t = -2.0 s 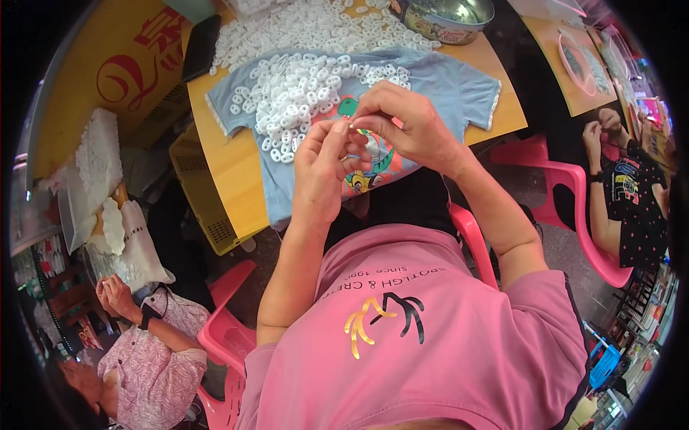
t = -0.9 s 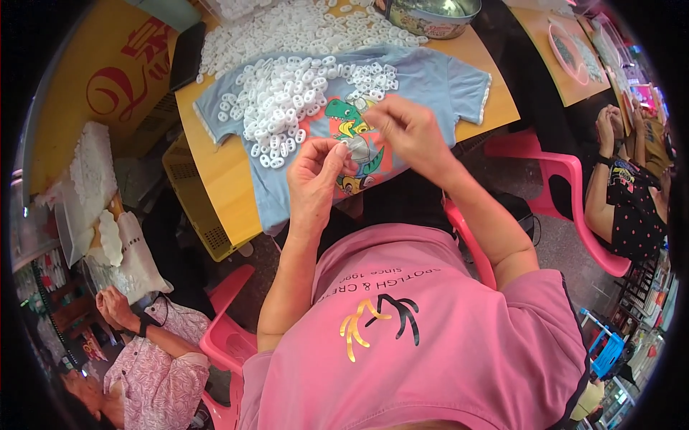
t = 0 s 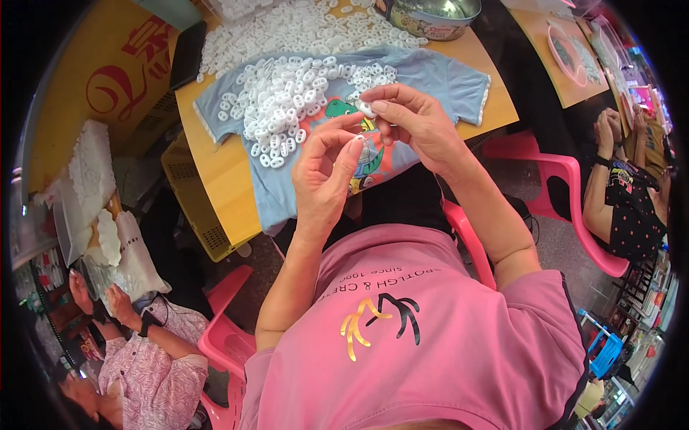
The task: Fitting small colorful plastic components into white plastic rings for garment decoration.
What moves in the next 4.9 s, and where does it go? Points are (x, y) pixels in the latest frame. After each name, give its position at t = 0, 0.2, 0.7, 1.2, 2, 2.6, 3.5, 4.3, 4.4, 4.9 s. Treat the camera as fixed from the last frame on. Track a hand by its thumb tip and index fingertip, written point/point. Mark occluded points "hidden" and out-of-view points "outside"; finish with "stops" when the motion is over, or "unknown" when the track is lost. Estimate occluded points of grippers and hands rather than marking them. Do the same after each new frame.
small white plastic insert: (360, 138) (356, 139) (358, 131) (335, 121) (340, 124) (351, 130) (346, 125) (343, 125) stops
white oval plastic ring: (366, 107) (363, 112) (365, 129) (347, 118) (356, 110) (351, 118) (354, 113) (359, 105) (355, 111) (352, 114)
left hand: (357, 145)/(356, 138) (356, 147)/(354, 139) (353, 137)/(355, 132) (327, 123)/(331, 118) (333, 127)/(336, 122) (345, 134)/(346, 125) (342, 128)/(342, 129) stops
right hand: (380, 105)/(365, 101) (380, 110)/(361, 102) (370, 117)/(357, 114) (357, 120)/(351, 107) (372, 111)/(360, 103) (362, 123)/(355, 107) (368, 112)/(357, 106) (372, 105)/(356, 101) (371, 105)/(354, 104) (364, 114)/(353, 105)

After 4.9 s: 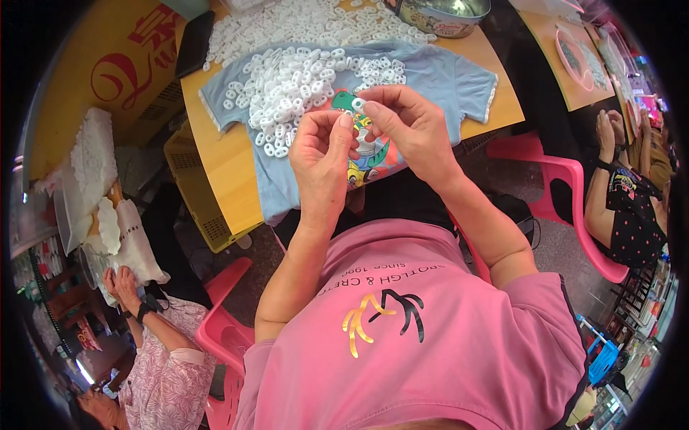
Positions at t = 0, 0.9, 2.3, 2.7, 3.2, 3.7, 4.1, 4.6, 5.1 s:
white oval plastic ring: (360, 105) (342, 119) (185, 182) hidden hidden hidden hidden hidden hidden
small white plastic insert: hidden hidden hidden hidden hidden (381, 95) (382, 112) (372, 115) (383, 121)
left hand: (345, 116)/(346, 119) (322, 127)/(333, 120) (178, 182)/(162, 179) (266, 160)/(254, 139) (362, 147)/(365, 132) (379, 115)/(379, 101) (375, 117)/(372, 113) (371, 124)/(369, 118) (379, 126)/(376, 118)
right hand: (371, 106)/(360, 96) (355, 118)/(343, 97) (394, 91)/(391, 83) (389, 87)/(391, 81) (396, 78)/(401, 72) (396, 91)/(382, 86) (389, 102)/(376, 102) (382, 112)/(374, 114) (393, 122)/(384, 114)

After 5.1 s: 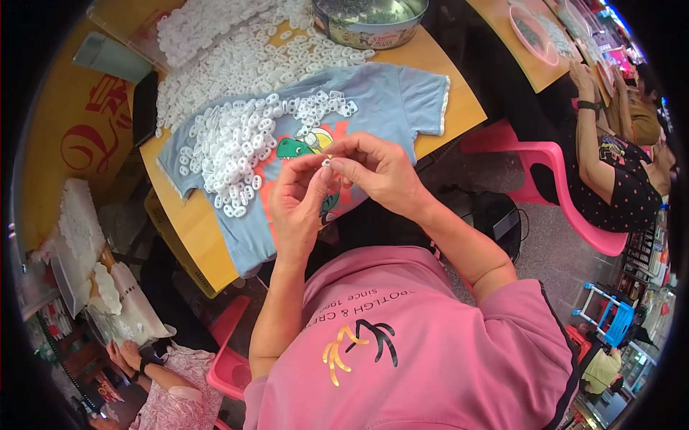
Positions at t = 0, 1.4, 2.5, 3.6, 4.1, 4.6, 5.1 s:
small white plastic insert: (327, 163) (312, 158) (317, 162) (302, 162) (302, 167) (305, 172) (300, 177)
left hand: (324, 170)/(320, 161) (311, 162)/(312, 158) (316, 170)/(314, 165) (297, 168)/(300, 162) (301, 172)/(304, 167) (308, 177)/(311, 175) (302, 181)/(306, 181)
right hand: (337, 163)/(328, 155) (352, 122)/(341, 115) (329, 151)/(325, 149) (315, 156)/(309, 152) (317, 161)/(319, 154) (315, 167)/(318, 161) (313, 171)/(315, 165)

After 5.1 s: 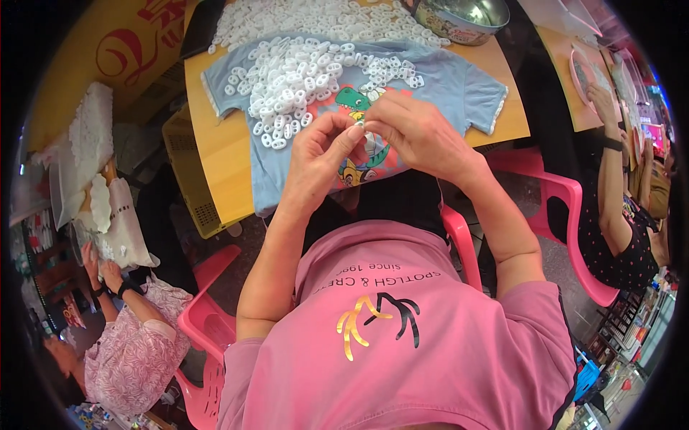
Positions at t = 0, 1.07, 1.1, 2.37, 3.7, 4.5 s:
small white plastic insert: (360, 125) (316, 148) (316, 148) hidden (334, 122) (335, 121)
left hand: (360, 129)/(361, 131) (313, 152)/(317, 153) (314, 153)/(318, 154) unknown
right hand: (375, 122)/(379, 118) (328, 144)/(334, 137) (328, 145)/(335, 139) (312, 125)/(315, 113) (362, 116)/(351, 96) (354, 123)/(345, 103)

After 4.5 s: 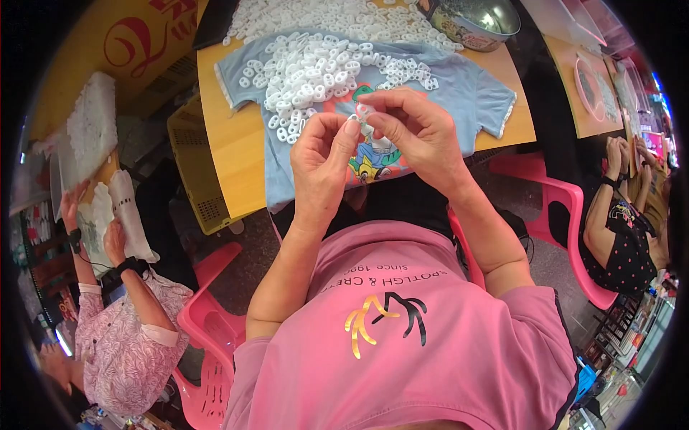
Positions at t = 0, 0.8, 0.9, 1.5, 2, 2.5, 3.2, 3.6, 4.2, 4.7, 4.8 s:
white oval plastic ring: (363, 112) (361, 123) (358, 129) (333, 142) hidden hidden hidden hidden hidden hidden hidden
left hand: (355, 125)/(354, 127) (359, 130)/(368, 111) (361, 136)/(378, 115) (330, 151)/(353, 139) (179, 164)/(156, 157) (344, 144)/(346, 123) (366, 113)/(371, 104) (380, 120)/(387, 124) (382, 135)/(380, 130) (376, 126)/(374, 121) (376, 126)/(375, 121)
right hand: (374, 121)/(365, 101) (374, 123)/(363, 80) (371, 128)/(362, 79) (343, 146)/(342, 85) (424, 88)/(421, 76) (394, 89)/(391, 81) (398, 81)/(396, 74) (400, 119)/(393, 117) (392, 133)/(384, 109) (390, 124)/(393, 121) (395, 124)/(398, 119)

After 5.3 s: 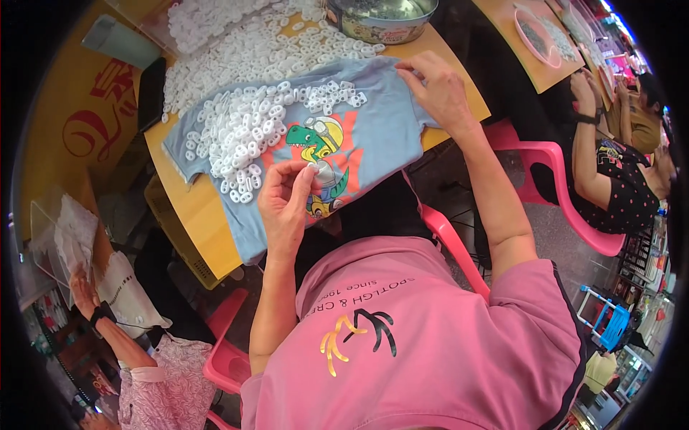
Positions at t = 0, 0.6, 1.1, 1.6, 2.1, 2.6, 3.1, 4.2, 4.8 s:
small white plastic insert: (313, 166) (315, 170) (315, 171) (315, 169) (313, 170) (314, 170) (311, 154) (308, 152) (305, 143)
left hand: (309, 171)/(306, 165) (309, 175)/(307, 168) (309, 175)/(307, 168) (309, 176)/(308, 170) (310, 174)/(308, 167) (309, 175)/(307, 169) (307, 159)/(305, 154) (309, 159)/(304, 157) (300, 148)/(305, 147)
right hand: (403, 72)/(406, 66) (406, 72)/(406, 67) (415, 73)/(414, 69) (420, 78)/(416, 73) (426, 81)/(426, 75) (428, 72)/(426, 66) (320, 138)/(318, 141) (314, 149)/(310, 149) (318, 132)/(313, 135)

